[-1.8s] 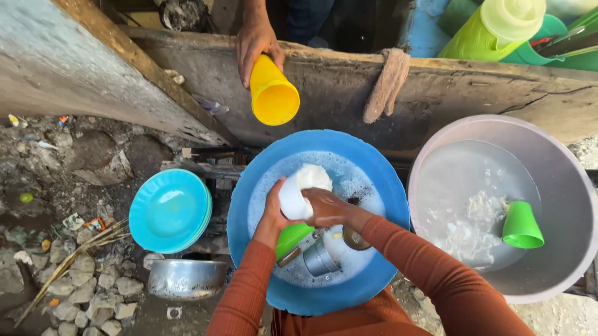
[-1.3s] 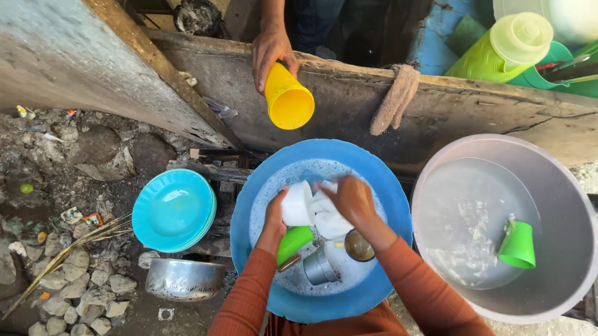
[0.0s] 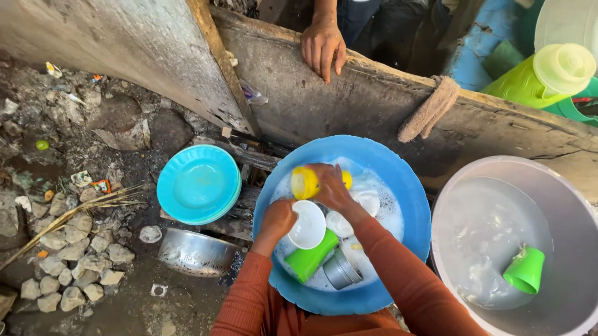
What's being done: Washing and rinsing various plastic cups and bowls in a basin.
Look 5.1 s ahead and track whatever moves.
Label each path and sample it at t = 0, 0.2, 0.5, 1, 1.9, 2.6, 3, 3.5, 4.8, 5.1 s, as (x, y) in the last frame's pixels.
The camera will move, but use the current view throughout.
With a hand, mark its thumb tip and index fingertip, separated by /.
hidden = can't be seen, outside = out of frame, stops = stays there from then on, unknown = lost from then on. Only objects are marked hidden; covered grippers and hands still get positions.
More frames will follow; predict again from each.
white plastic bowl: (306, 225) (298, 226) (277, 247) (277, 247) (277, 247) (277, 247) (277, 247) (277, 247) (295, 231) (299, 224)
white dishcloth: (350, 215) (350, 215) (350, 215) (350, 215) (350, 215) (350, 215) (350, 215) (350, 215) (313, 203) (298, 212)
yellow plastic tumbler: (316, 182) (328, 182) (342, 195) (339, 201) (351, 211) (316, 194) (327, 190) (363, 193) (370, 191) (370, 191)
left hand: (292, 212)/(294, 203) (297, 217)/(289, 211) (308, 208)/(306, 195) (312, 214)/(311, 208) (299, 198)/(323, 193) (294, 214)/(307, 218) (327, 229)/(326, 217) (342, 226)/(337, 207) (283, 213)/(281, 214) (295, 207)/(287, 206)
right hand: (308, 198)/(309, 165) (320, 203)/(332, 168) (333, 211)/(359, 183) (332, 216)/(359, 191) (328, 226)/(309, 208) (307, 206)/(295, 183) (323, 214)/(335, 175) (347, 204)/(355, 168) (318, 208)/(314, 194) (296, 260)/(294, 224)

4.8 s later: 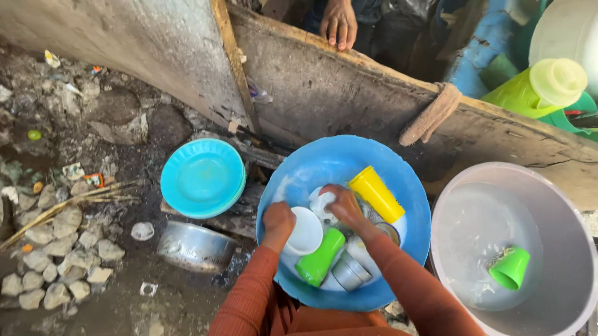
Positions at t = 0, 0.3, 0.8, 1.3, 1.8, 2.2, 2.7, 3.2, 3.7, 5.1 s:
white plastic bowl: (302, 231) (307, 223) (308, 233) (316, 232) (339, 201) (327, 225) (329, 214) (325, 211) (324, 202) (346, 192)
white dishcloth: (322, 203) (314, 214) (331, 240) (372, 269) (374, 229) (379, 193) (376, 206) (377, 205) (384, 190) (411, 185)
left hand: (288, 212)/(286, 214) (300, 207)/(291, 206) (298, 200)/(316, 202) (299, 194)/(313, 194) (311, 197)/(304, 176) (300, 196)/(315, 209) (296, 188)/(312, 192) (292, 195)/(308, 202) (286, 189)/(298, 186) (309, 178)/(309, 200)
right hand: (326, 208)/(322, 194) (304, 259)/(304, 222) (313, 262)/(306, 225) (307, 257)/(310, 211) (314, 237)/(306, 215) (322, 240)/(311, 233) (322, 243)/(308, 228) (307, 240)/(300, 222) (313, 218)/(314, 198) (320, 206)/(332, 191)

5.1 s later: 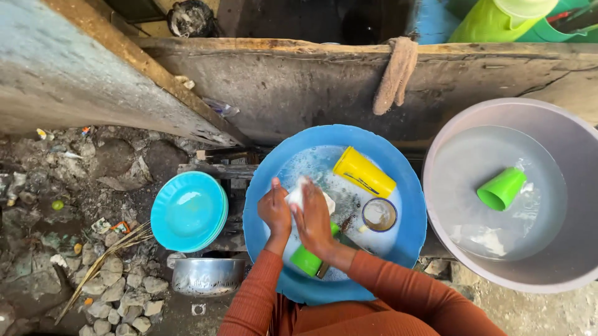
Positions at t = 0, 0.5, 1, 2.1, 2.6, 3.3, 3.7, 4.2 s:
white plastic bowl: (294, 199) (303, 199) (310, 183) (296, 213) (290, 185) (285, 224) (369, 200) (492, 259)
white dishcloth: (318, 198) (325, 201) (323, 215) (311, 205) (321, 187) stops
tall green plastic tumbler: (309, 257) (309, 257) (309, 257) (309, 257) (309, 257) (309, 257) (309, 257) (308, 239)
left hand: (276, 183)/(286, 202) (256, 181)/(265, 201) (290, 199)/(298, 189) (283, 198)/(285, 203) (284, 193)/(282, 197) (275, 205)/(286, 205) (295, 203)/(296, 205) (319, 251)/(297, 222)
right hand: (293, 207)/(303, 188) (321, 174)/(309, 169) (329, 176)/(319, 177) (294, 180)/(285, 192) (294, 211)/(290, 176) (302, 228)/(293, 193) (368, 216)/(365, 192) (335, 206)/(307, 195)

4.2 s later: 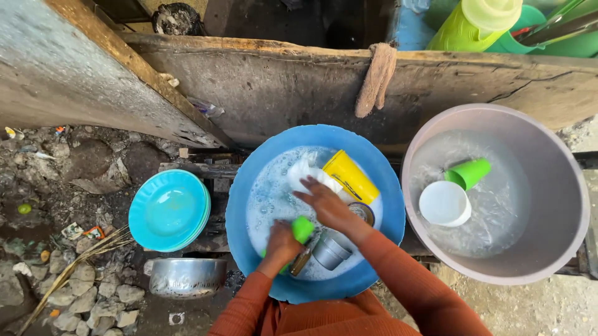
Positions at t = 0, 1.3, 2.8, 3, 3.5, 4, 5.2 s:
white dishcloth: (306, 178) (307, 207) (300, 215) (297, 215) (285, 197) (284, 193) (274, 198)
tall green plastic tumbler: (294, 237) (276, 193) (284, 197) (280, 194) (297, 232) (285, 187) (287, 212)
left hand: (304, 249)/(284, 221) (284, 187)/(286, 190) (291, 191)/(289, 193) (282, 187)/(282, 187) (285, 204)/(295, 197) (273, 194)/(282, 189) (278, 201)/(286, 195)
right hand: (321, 204)/(295, 192) (283, 215)/(275, 208) (286, 204)/(283, 196) (301, 202)/(291, 199) (278, 190)/(285, 176) (290, 199)/(296, 186) (276, 225)/(275, 218)

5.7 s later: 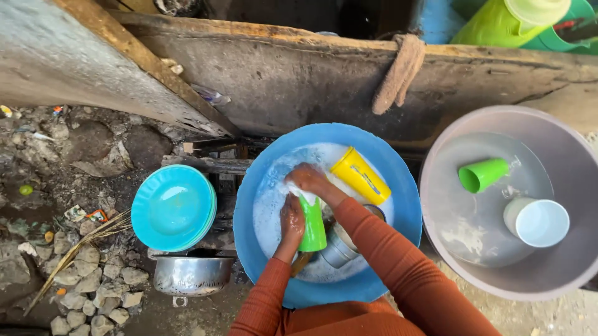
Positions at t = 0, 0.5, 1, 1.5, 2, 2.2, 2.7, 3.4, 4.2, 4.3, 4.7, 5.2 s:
white dishcloth: (301, 191) (302, 183) (298, 200) (311, 195) (319, 203) (319, 203) (336, 200) (343, 216) (297, 194) (301, 195) hidden hidden
tall green plastic tumbler: (311, 222) (294, 213) (290, 219) (283, 206) (358, 190) (474, 180) (485, 217) stops
cream enamel mug: (373, 216) (373, 216) (373, 216) (373, 216) (373, 216) (373, 216) (373, 216) (355, 201) (286, 187) (290, 188) (297, 191) (292, 198)
left hand: (294, 195)/(296, 191) (288, 197)/(284, 191) (282, 185)/(278, 198) (250, 185)/(271, 179) (295, 185)/(303, 174) (302, 199)/(292, 192) (331, 211)/(317, 179) (317, 215)/(316, 214) (283, 177)/(287, 178) (290, 177)/(293, 178) (295, 179)/(298, 180) (281, 186)/(296, 183)
right hand: (291, 187)/(285, 183) (293, 169)/(298, 171) (294, 211)/(293, 200) (306, 190)/(311, 187) (359, 204)/(374, 176) (445, 194)/(490, 180) (336, 213)/(339, 185) (354, 218)/(352, 206) (284, 206)/(280, 202) (291, 207)/(284, 201) (293, 211)/(286, 205) (302, 194)/(294, 198)

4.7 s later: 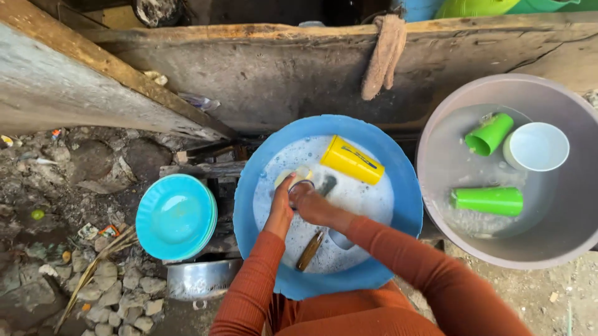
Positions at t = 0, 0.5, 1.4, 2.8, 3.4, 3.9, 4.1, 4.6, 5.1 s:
white dishcloth: hidden hidden (293, 184) (299, 206) (305, 238) (305, 238) (305, 238) (305, 238) (318, 209)
cream enamel mug: (295, 185) (291, 193) (271, 188) (295, 185) (287, 200) (298, 184) (325, 196) (332, 197) (475, 179)
left hand: (292, 173)/(296, 174) (279, 181)/(294, 177) (273, 198)/(272, 192) (280, 197)/(280, 180) (278, 184)/(276, 187) (277, 180)/(291, 180) (293, 177)/(300, 180) (320, 195)/(324, 189) (311, 218)/(302, 208)
right hand: (292, 205)/(285, 199) (300, 187)/(293, 192) (301, 201)/(296, 186) (292, 193)/(285, 180) (320, 159)/(316, 151) (289, 221)/(283, 220) (330, 194)/(327, 188) (327, 212)/(332, 171) (462, 181)/(502, 166)

